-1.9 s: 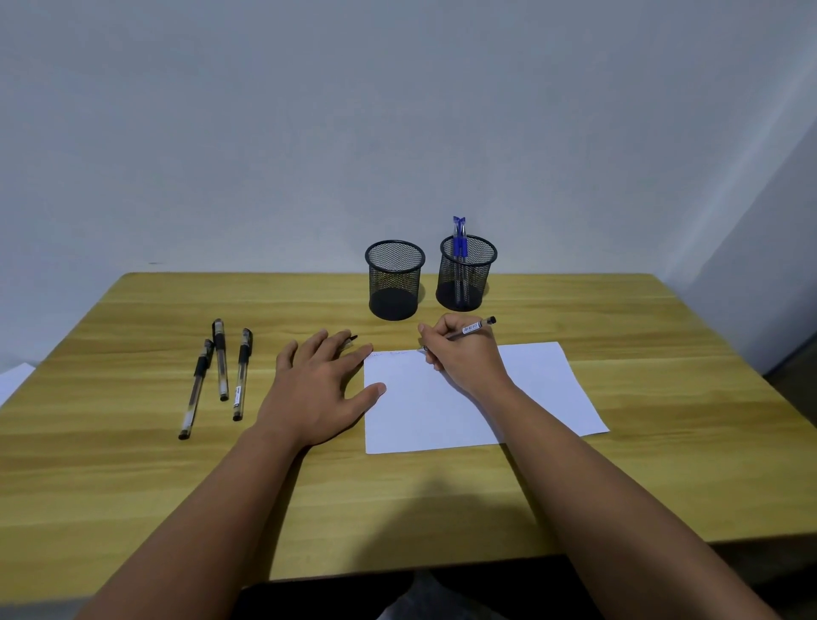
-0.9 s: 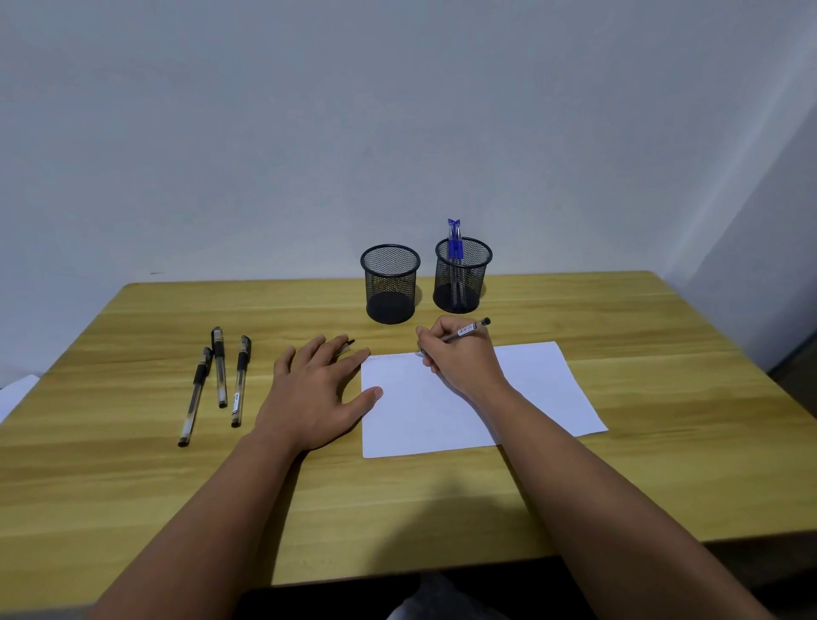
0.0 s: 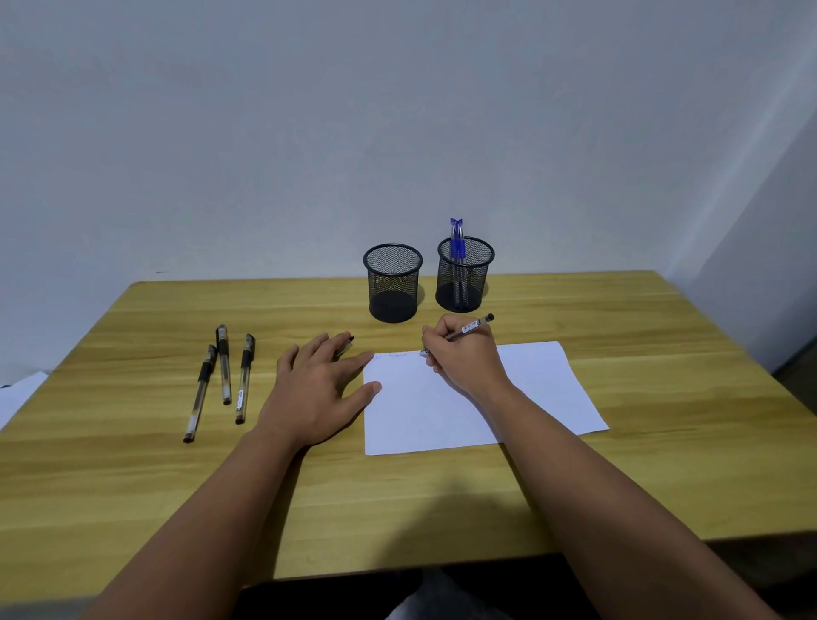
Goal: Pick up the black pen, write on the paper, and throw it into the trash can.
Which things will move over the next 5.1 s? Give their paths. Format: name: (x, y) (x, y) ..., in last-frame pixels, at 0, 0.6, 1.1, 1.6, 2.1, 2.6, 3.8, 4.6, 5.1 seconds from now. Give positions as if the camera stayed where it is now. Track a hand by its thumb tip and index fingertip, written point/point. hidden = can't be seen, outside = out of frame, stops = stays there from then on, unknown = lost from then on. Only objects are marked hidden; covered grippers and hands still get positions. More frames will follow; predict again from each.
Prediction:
black pen: (460, 332) (455, 336) (459, 333) (461, 331) (464, 330) (462, 331) (461, 308) (437, 325) (455, 321)
pen cap: (347, 343) (347, 343) (347, 343) (347, 343) (347, 343) (347, 343) (349, 359) (364, 313) (418, 324)
left hand: (374, 382)/(371, 351) (373, 384)/(369, 351) (373, 383)/(369, 351) (373, 383)/(369, 351) (373, 383)/(369, 351) (372, 384)/(369, 351) (339, 357)/(339, 350) (357, 317)/(360, 309) (399, 317)/(403, 305)
right hand: (426, 332)/(439, 353) (421, 333)/(434, 355) (428, 329)/(441, 353) (432, 332)/(446, 352) (438, 331)/(452, 351) (440, 333)/(458, 349) (429, 295)/(436, 314) (443, 330)/(440, 325) (468, 331)/(466, 325)

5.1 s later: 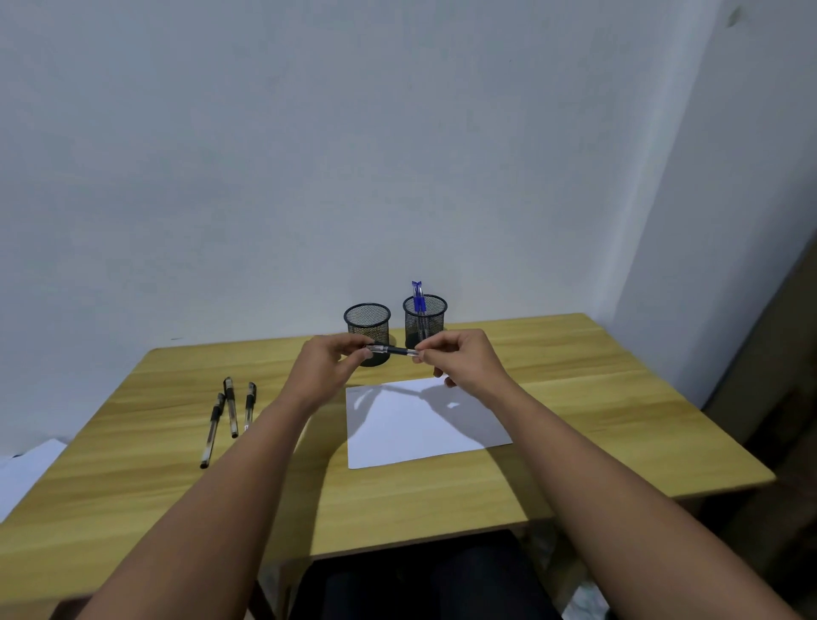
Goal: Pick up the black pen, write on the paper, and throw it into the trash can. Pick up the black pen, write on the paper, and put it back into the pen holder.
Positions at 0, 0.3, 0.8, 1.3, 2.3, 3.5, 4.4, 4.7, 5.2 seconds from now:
black pen: (411, 353) (427, 350) (538, 365) outside hidden hidden hidden hidden hidden
black pen: (249, 410) (249, 410) (249, 410) hidden hidden (266, 403) (402, 351) (428, 332) (487, 310)
left hand: (369, 353)/(372, 345) (383, 350)/(388, 343) (510, 336)/(509, 312) (692, 434)/(666, 410) (663, 419)/(638, 398) (226, 395)/(234, 383) (364, 358)/(367, 359) (396, 349)/(385, 365) (313, 384)/(312, 388)
right hand: (421, 359)/(418, 355) (435, 358)/(434, 353) (532, 375)/(534, 364) outside (739, 396)/(732, 402) (258, 397)/(272, 395) (411, 348)/(408, 351) (421, 325)/(415, 337) (475, 307)/(473, 318)

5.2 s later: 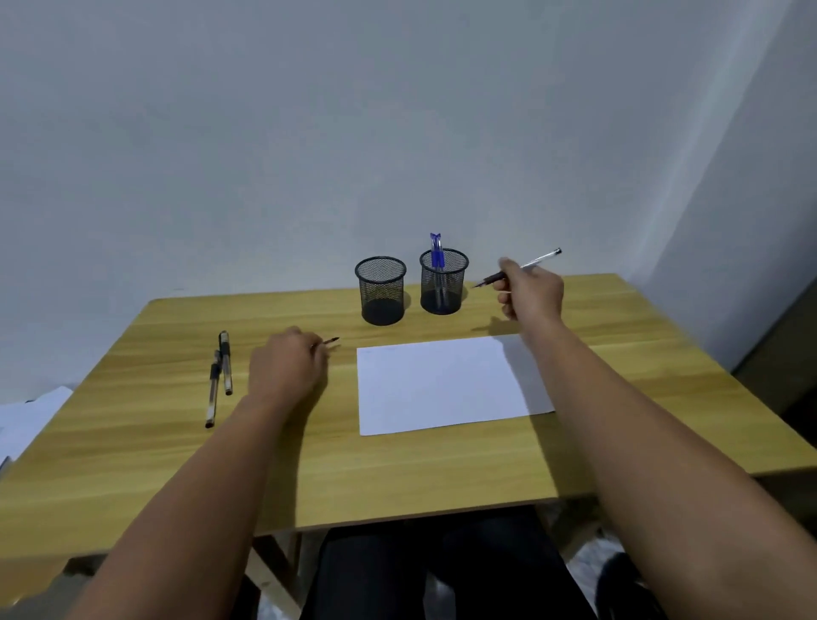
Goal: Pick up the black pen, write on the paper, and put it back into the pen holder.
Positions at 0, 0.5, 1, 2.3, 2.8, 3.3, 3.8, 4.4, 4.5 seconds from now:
black pen: (518, 268) (464, 313) (464, 327) (458, 329) (460, 329) (460, 329) (462, 327) (481, 318) (474, 315)
pen cap: (328, 341) (318, 344) (307, 347) stops
left hand: (323, 344)/(321, 347) (375, 370)/(369, 350) (372, 377)/(366, 353) stops
right hand: (502, 264)/(500, 277) (436, 303)/(438, 317) (426, 317)/(437, 339) (429, 328)/(440, 349) (435, 331)/(446, 349) (437, 326)/(451, 347) (445, 330)/(460, 346) (456, 320)/(461, 333) (446, 310)/(451, 329)

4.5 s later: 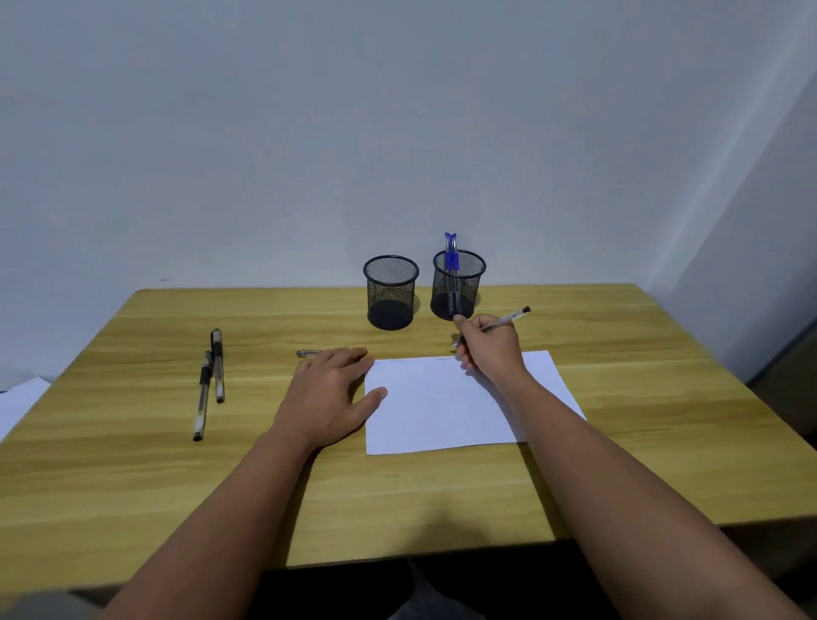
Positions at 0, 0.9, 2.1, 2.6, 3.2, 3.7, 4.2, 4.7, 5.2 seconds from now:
black pen: (492, 325) (407, 319) (426, 315) (426, 264) (390, 266) (393, 272) (396, 278) stops
black pen: (218, 366) (218, 366) (218, 366) (218, 366) (218, 366) (218, 367) (218, 368) (276, 318) (416, 258)
pen cap: (308, 353) (327, 340) (393, 296) hidden hidden hidden hidden hidden hidden
left hand: (381, 391)/(373, 359) (323, 342)/(330, 335) (386, 293)/(386, 286) (374, 265)/(366, 241) (408, 296)/(378, 281) (305, 292)/(293, 273) (215, 344)/(221, 337) (243, 329)/(243, 305) (377, 294)/(379, 285)
right hand: (460, 318)/(466, 339) (400, 323)/(402, 318) (429, 325)/(427, 322) (421, 270)/(424, 271) (391, 269)/(396, 268) (345, 260)/(338, 265) (215, 383)/(237, 379) (281, 317)/(286, 323) (417, 247)/(412, 262)

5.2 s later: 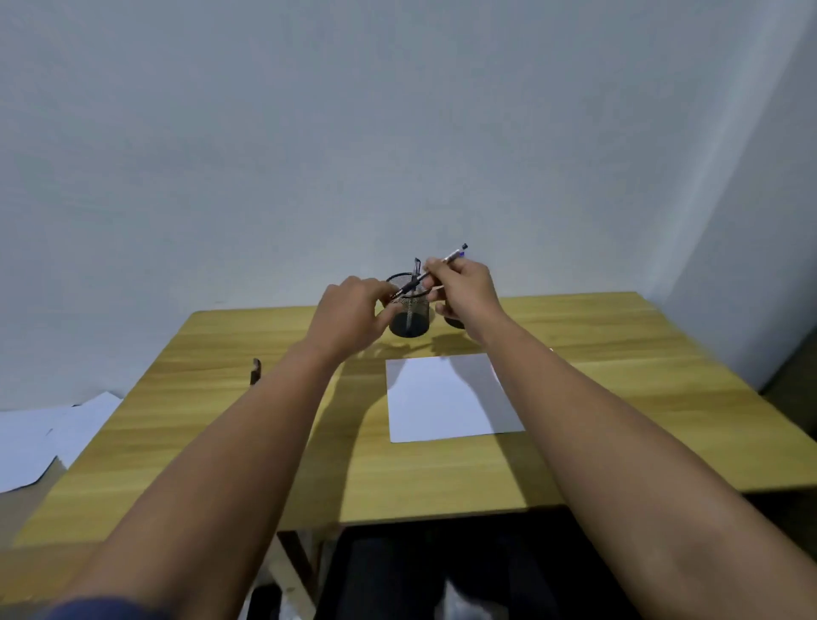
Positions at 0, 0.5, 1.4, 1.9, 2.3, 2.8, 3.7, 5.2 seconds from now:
black pen: (429, 272) (460, 290) (517, 325) (503, 341) stops
left hand: (397, 303)/(399, 296) (436, 314)/(424, 336) (363, 363)/(358, 343) (398, 390)/(389, 361) stops
right hand: (429, 263)/(425, 275) (453, 284)/(450, 299) (499, 313)/(500, 325) (472, 328)/(480, 349) (471, 333)/(481, 355) (475, 341)/(487, 361) (482, 342)/(495, 361) (489, 344)/(503, 354)

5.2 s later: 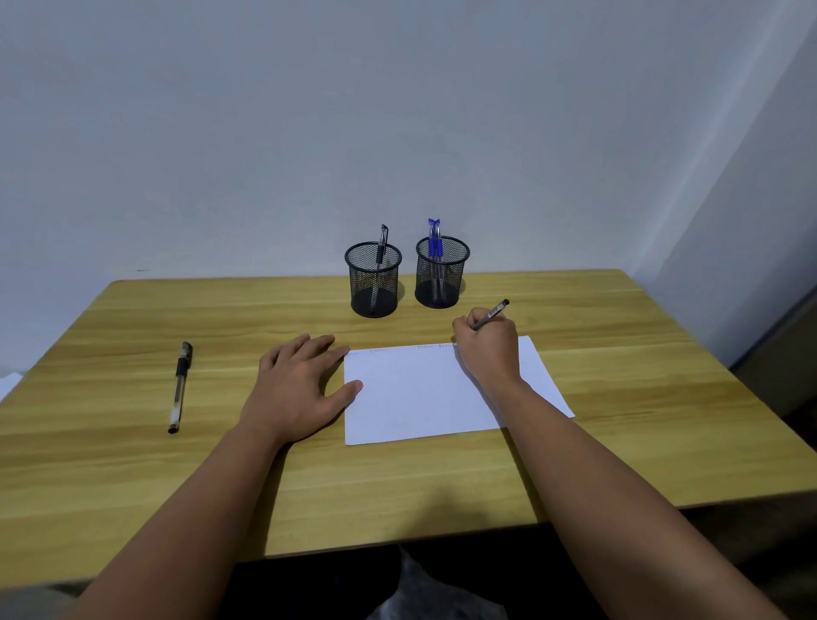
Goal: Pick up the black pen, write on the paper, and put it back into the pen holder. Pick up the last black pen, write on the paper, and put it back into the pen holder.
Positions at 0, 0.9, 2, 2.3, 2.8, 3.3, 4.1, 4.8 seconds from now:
black pen: (483, 321) (503, 302) (401, 327) (399, 329) (399, 328) (421, 306) (367, 249) (364, 264)
pen cap: hidden (311, 351) (339, 334) (356, 334) (367, 305) hidden hidden hidden
left hand: (355, 383)/(346, 347) (328, 358)/(323, 327) (330, 334)/(337, 332) (347, 336)/(354, 335) (354, 300)/(359, 292) (372, 261)/(368, 241) (391, 282)/(353, 247) (182, 341)/(206, 316)
right hand: (463, 327)/(479, 339) (459, 284)/(468, 310) (400, 331)/(400, 327) (399, 333)/(400, 330) (398, 335)/(398, 330) (418, 308)/(416, 303) (366, 242)/(372, 238) (244, 353)/(244, 358)

